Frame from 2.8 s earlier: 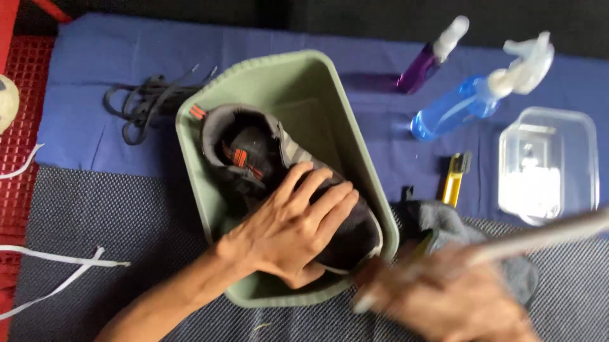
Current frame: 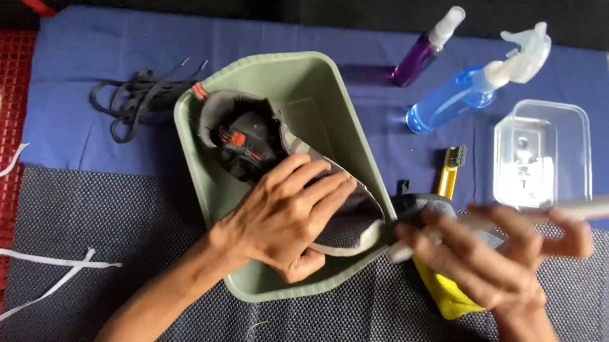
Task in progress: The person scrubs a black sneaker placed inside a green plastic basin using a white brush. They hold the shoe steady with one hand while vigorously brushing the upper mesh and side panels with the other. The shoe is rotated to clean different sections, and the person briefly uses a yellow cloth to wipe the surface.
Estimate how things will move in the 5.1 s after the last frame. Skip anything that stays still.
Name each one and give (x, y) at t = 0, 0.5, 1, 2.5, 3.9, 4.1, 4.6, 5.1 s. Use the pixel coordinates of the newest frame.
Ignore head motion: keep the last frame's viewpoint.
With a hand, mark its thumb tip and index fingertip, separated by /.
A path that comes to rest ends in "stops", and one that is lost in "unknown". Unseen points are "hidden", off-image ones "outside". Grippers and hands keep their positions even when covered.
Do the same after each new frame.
black sneaker with grey stripes: (288, 176) (290, 176) (290, 180) (290, 194) (287, 198) (287, 194) (288, 199) (288, 201)
white long-handled brush: (509, 226) (489, 201) (472, 231) (471, 217) (423, 196) (429, 179) (441, 218) (442, 241)
green plastic basin: (285, 178) (285, 178) (285, 178) (297, 188) (289, 187) (287, 184) (292, 187) (292, 188)
left hand: (317, 254)/(352, 184) (325, 253)/(355, 183) (322, 258)/(354, 189) (344, 241)/(366, 214) (328, 243)/(358, 225) (328, 243)/(359, 216) (328, 249)/(359, 222) (329, 251)/(358, 223)
right hand: (542, 266)/(520, 278) (392, 243)/(389, 240) (388, 244)/(388, 248) (401, 277)/(385, 267) (393, 261)/(366, 259) (394, 264)/(367, 255) (376, 277)/(359, 276) (374, 278)/(355, 282)

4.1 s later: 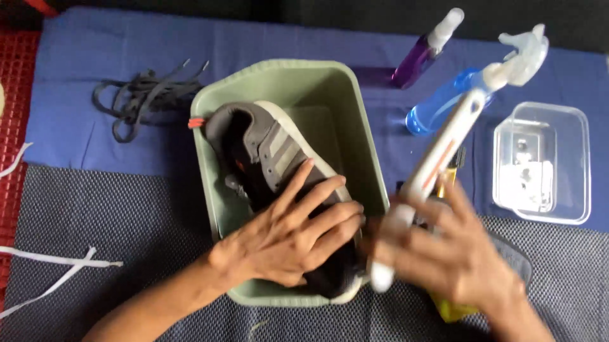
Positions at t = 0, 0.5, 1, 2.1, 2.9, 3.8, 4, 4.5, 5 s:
white long-handled brush: (427, 182) (439, 221) (440, 243) (442, 211) (441, 223) (430, 234) (427, 239) (429, 217) (428, 199)
left hand: (328, 243)/(359, 218) (327, 250)/(359, 223) (328, 251)/(358, 225) (327, 249)/(360, 223) (338, 259)/(350, 216) (331, 261)/(344, 228) (328, 266)/(341, 229) (323, 259)/(340, 238) (322, 260)/(338, 242)
right hand: (392, 265)/(366, 256) (375, 278)/(358, 277) (372, 279)/(354, 282) (378, 269)/(361, 271) (374, 293)/(351, 291) (376, 283)/(348, 295) (378, 287)/(354, 286) (370, 285)/(350, 285) (370, 260)/(351, 267)

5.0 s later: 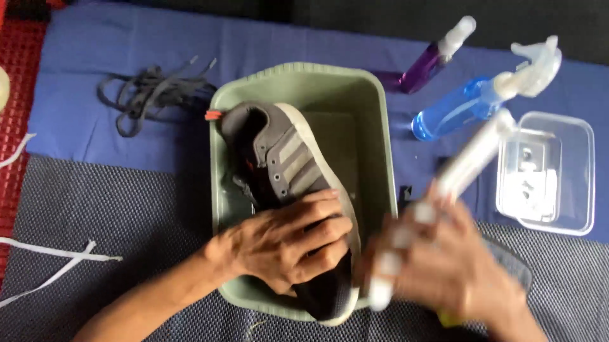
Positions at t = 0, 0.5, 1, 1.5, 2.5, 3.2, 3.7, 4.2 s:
white long-handled brush: (436, 202) (446, 185) (431, 191) (436, 219) (456, 254) (458, 258) (455, 250) (460, 239)
right hand: (374, 264)/(356, 271) (385, 243)/(378, 251) (387, 261)/(361, 257) (399, 272)/(359, 257) (379, 273)/(369, 244) (372, 279)/(366, 245) (373, 277)/(365, 246) (382, 267)/(369, 234)

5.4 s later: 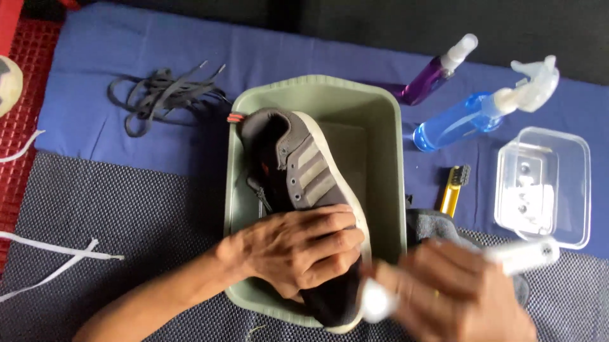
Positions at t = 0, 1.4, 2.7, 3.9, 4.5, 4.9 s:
white long-handled brush: (462, 271) (474, 284) (488, 235) (485, 239) (482, 246) (486, 227)
left hand: (337, 277)/(351, 252) (344, 295)/(362, 252) (345, 290)/(357, 253) (334, 303)/(366, 254) (330, 308)/(366, 253) (353, 310)/(367, 256)
right hand: (377, 301)/(366, 261) (386, 284)/(377, 260) (405, 255)/(394, 237) (393, 254)/(382, 234) (398, 266)/(379, 250) (407, 264)/(388, 246)

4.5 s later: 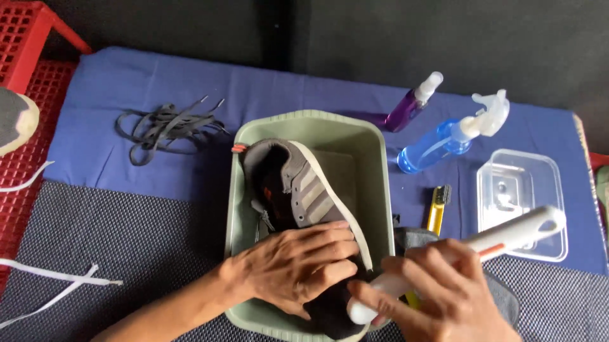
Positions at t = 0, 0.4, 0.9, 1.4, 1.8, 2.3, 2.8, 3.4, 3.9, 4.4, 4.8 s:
white long-handled brush: (457, 259) (457, 241) (440, 252) (439, 258) (433, 275) (447, 281) (440, 272) (436, 253) (438, 241) (436, 234) (442, 256)
left hand: (323, 325)/(353, 268) (342, 323)/(354, 269) (337, 324)/(355, 263) (334, 326)/(354, 263) (329, 330)/(352, 263) (329, 333)/(355, 263) (328, 335)/(355, 267) (320, 328)/(352, 271) (325, 313)/(355, 272) (319, 332)/(355, 271) (329, 319)/(356, 270)
right hand: (385, 281)/(365, 264) (391, 278)/(372, 260) (379, 296)/(362, 290) (386, 300)/(363, 295) (384, 317)/(365, 306) (369, 331)/(354, 316) (364, 332)/(362, 320) (373, 312)/(357, 294) (374, 304)/(362, 293) (381, 276)/(364, 278) (388, 286)/(375, 286)

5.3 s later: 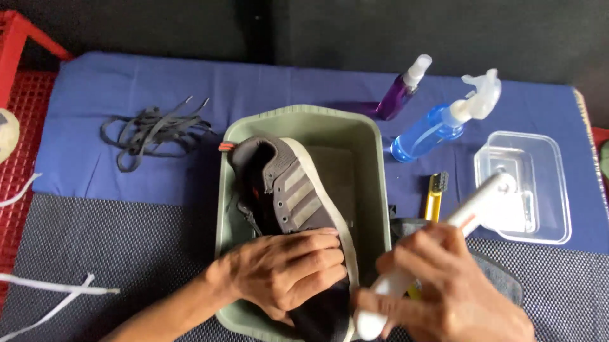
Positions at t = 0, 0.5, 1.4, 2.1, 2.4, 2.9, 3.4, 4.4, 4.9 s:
white long-handled brush: (433, 249) (445, 239) (442, 253) (447, 260) (443, 249) (441, 246) (437, 248) (438, 241) (447, 254)
left hand: (312, 327)/(344, 267) (317, 316)/(346, 266) (320, 308)/(345, 265) (320, 303)/(343, 265) (319, 310)/(344, 264) (319, 320)/(344, 265) (318, 318)/(346, 263) (321, 309)/(344, 264) (316, 308)/(340, 263)
right hand: (377, 280)/(362, 283) (385, 278)/(359, 275) (369, 291)/(361, 255) (371, 296)/(365, 272) (371, 283)/(363, 255) (370, 290)/(362, 257) (367, 286)/(363, 259) (375, 279)/(360, 241) (367, 292)/(362, 276)

